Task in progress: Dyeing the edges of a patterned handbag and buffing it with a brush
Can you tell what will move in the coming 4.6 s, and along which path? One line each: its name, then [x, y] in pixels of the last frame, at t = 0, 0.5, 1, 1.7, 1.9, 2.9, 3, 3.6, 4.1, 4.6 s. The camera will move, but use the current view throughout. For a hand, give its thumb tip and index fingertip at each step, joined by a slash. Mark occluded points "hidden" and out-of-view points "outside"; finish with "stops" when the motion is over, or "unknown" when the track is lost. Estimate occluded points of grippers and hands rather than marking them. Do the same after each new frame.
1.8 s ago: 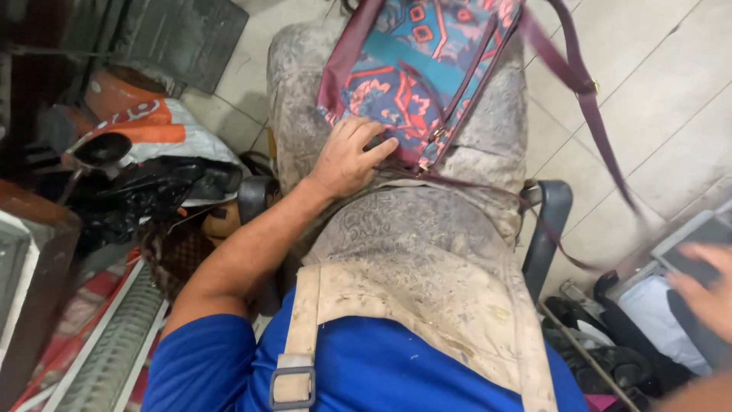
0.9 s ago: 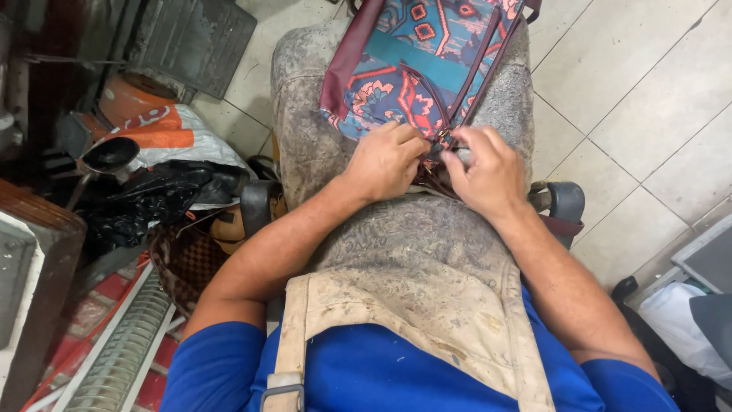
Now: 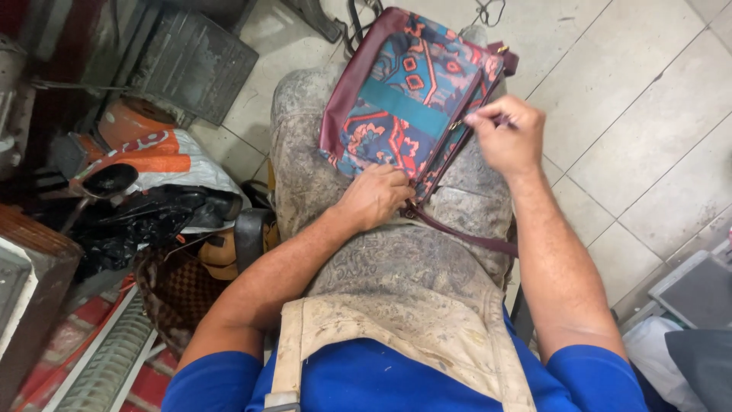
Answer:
patterned handbag with maroon trim: [409, 103] [407, 106] [414, 117] [409, 110] [405, 111] [411, 111] [411, 112] [406, 121] stops
left hand: [412, 204]/[409, 197] [403, 177]/[424, 171] [439, 100]/[455, 84] [390, 192]/[402, 181] [398, 185]/[404, 182] [416, 188]/[421, 182] [417, 191]/[418, 182] [413, 222]/[396, 210] [384, 215]/[370, 223] [377, 216]/[361, 227]
right hand: [467, 121]/[474, 115] [489, 67]/[502, 67] [492, 79]/[511, 71] [442, 177]/[443, 172] [428, 200]/[426, 195] [426, 214]/[437, 183] [431, 208]/[433, 189] [428, 215]/[423, 221] [512, 95]/[506, 101] [507, 115]/[522, 94]

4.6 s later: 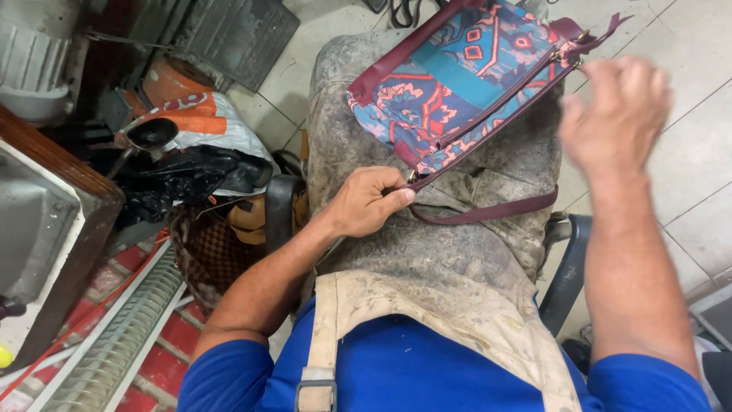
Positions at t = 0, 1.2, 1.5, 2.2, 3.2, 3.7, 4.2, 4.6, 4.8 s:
patterned handbag with maroon trim: [460, 82] [427, 122] [423, 130] [480, 45] [429, 31] outside stops
left hand: [412, 191]/[394, 201] [426, 176]/[414, 131] [424, 185]/[413, 141] [455, 117]/[442, 68] [368, 108]/[369, 69] unknown
right hand: [566, 95]/[589, 70] [472, 163]/[449, 166] [453, 203]/[449, 177] [487, 82]/[496, 38] outside unknown

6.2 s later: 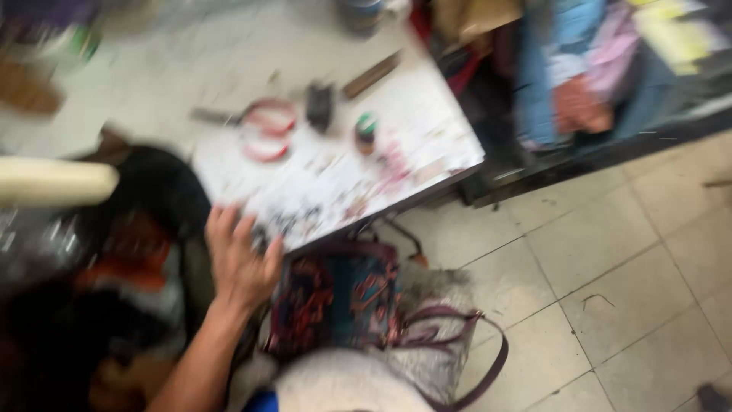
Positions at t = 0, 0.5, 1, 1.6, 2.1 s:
thin blue paintbrush: hidden hidden hidden [425, 140] [393, 140]
left hand: [279, 238]/[251, 214] [288, 235]/[264, 215] [332, 210]/[303, 175] [380, 160]/[367, 106] [388, 179]/[373, 140]

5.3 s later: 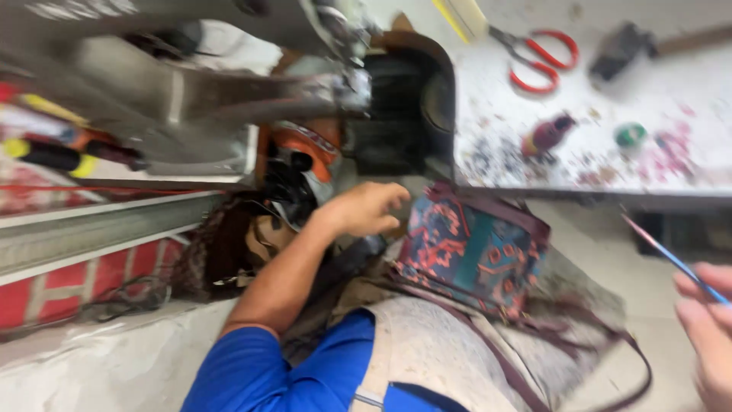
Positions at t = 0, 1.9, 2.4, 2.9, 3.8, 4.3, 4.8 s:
patterned handbag with maroon trim: [471, 252] [450, 237] [467, 238] [468, 240] [483, 247] [504, 250] [484, 251]
thin blue paintbrush: [679, 263] [684, 115] [719, 350] [647, 352] [573, 378] [615, 409] [488, 310]
left hand: [395, 223]/[408, 198] [396, 263]/[400, 259] [456, 298]/[461, 289] [389, 235]/[404, 231] [446, 278]/[464, 255] [478, 290]/[501, 257] [464, 306]/[475, 262]
right hand: [692, 300]/[704, 313] [708, 120]/outside outside outside/[664, 396] [546, 357]/[560, 365] [582, 376]/[580, 374] [489, 291]/[479, 284]

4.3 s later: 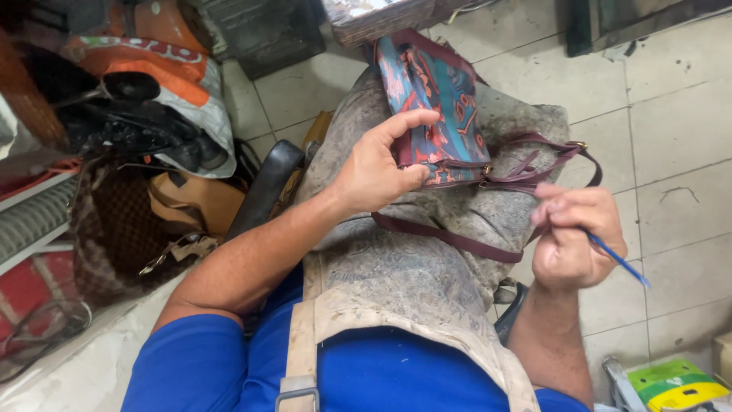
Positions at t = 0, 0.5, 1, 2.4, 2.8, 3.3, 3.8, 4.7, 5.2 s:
patterned handbag with maroon trim: [437, 112] [417, 117] [465, 143] [562, 124] stops
thin blue paintbrush: [597, 243] [440, 192] [520, 182] outside outside outside outside outside outside
left hand: [422, 172]/[438, 120] [413, 198]/[408, 141] [453, 188]/[472, 157] [630, 202]/[594, 210] [635, 203]/[599, 211] [633, 211]/[600, 214] stops
right hand: [556, 221]/[555, 221] [436, 169]/[422, 166] [510, 184]/[507, 173] [685, 273]/[704, 292] [676, 268]/[690, 282] [674, 266]/[686, 281] [677, 268]/[681, 285] [684, 252]/[694, 261] [679, 253]/[693, 269]

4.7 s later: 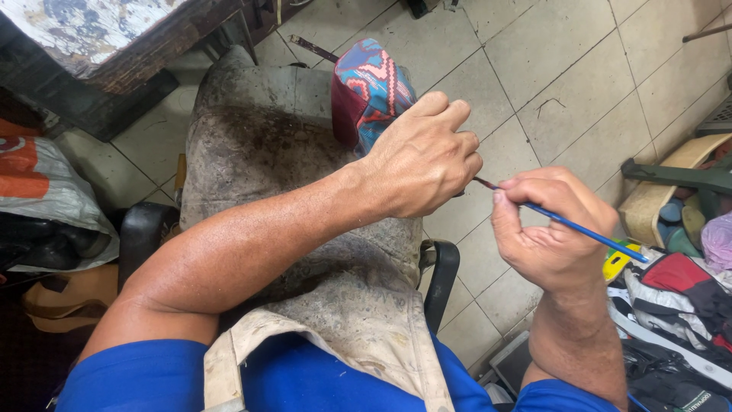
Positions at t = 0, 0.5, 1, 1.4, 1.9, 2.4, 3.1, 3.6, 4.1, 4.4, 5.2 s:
patterned handbag with maroon trim: [375, 101] [375, 101] [375, 102] [374, 102] [377, 101] [376, 100] [377, 101] [380, 104] [362, 170] [303, 198] [308, 195]
thin blue paintbrush: [560, 220] [570, 218] [569, 219] [574, 226] [563, 231] [560, 237] [548, 247] [547, 240] [483, 206] [375, 218] [402, 295]
left hand: [469, 164]/[445, 173] [467, 162]/[444, 173] [469, 161]/[444, 173] [464, 159]/[442, 172] [455, 171]/[434, 165] [452, 174]/[430, 164] [456, 174]/[434, 163] [459, 174]/[435, 169] [365, 226]/[340, 194] [297, 271]/[263, 212] [282, 237]/[265, 200]
right hand: [502, 184]/[509, 190] [502, 185]/[514, 196] [500, 188]/[512, 199] [507, 188]/[521, 204] [500, 198]/[514, 212] [508, 197]/[515, 214] [499, 200]/[503, 218] [504, 195]/[506, 211] [457, 193]/[463, 185] [354, 211]/[361, 213] [353, 274]/[354, 282]

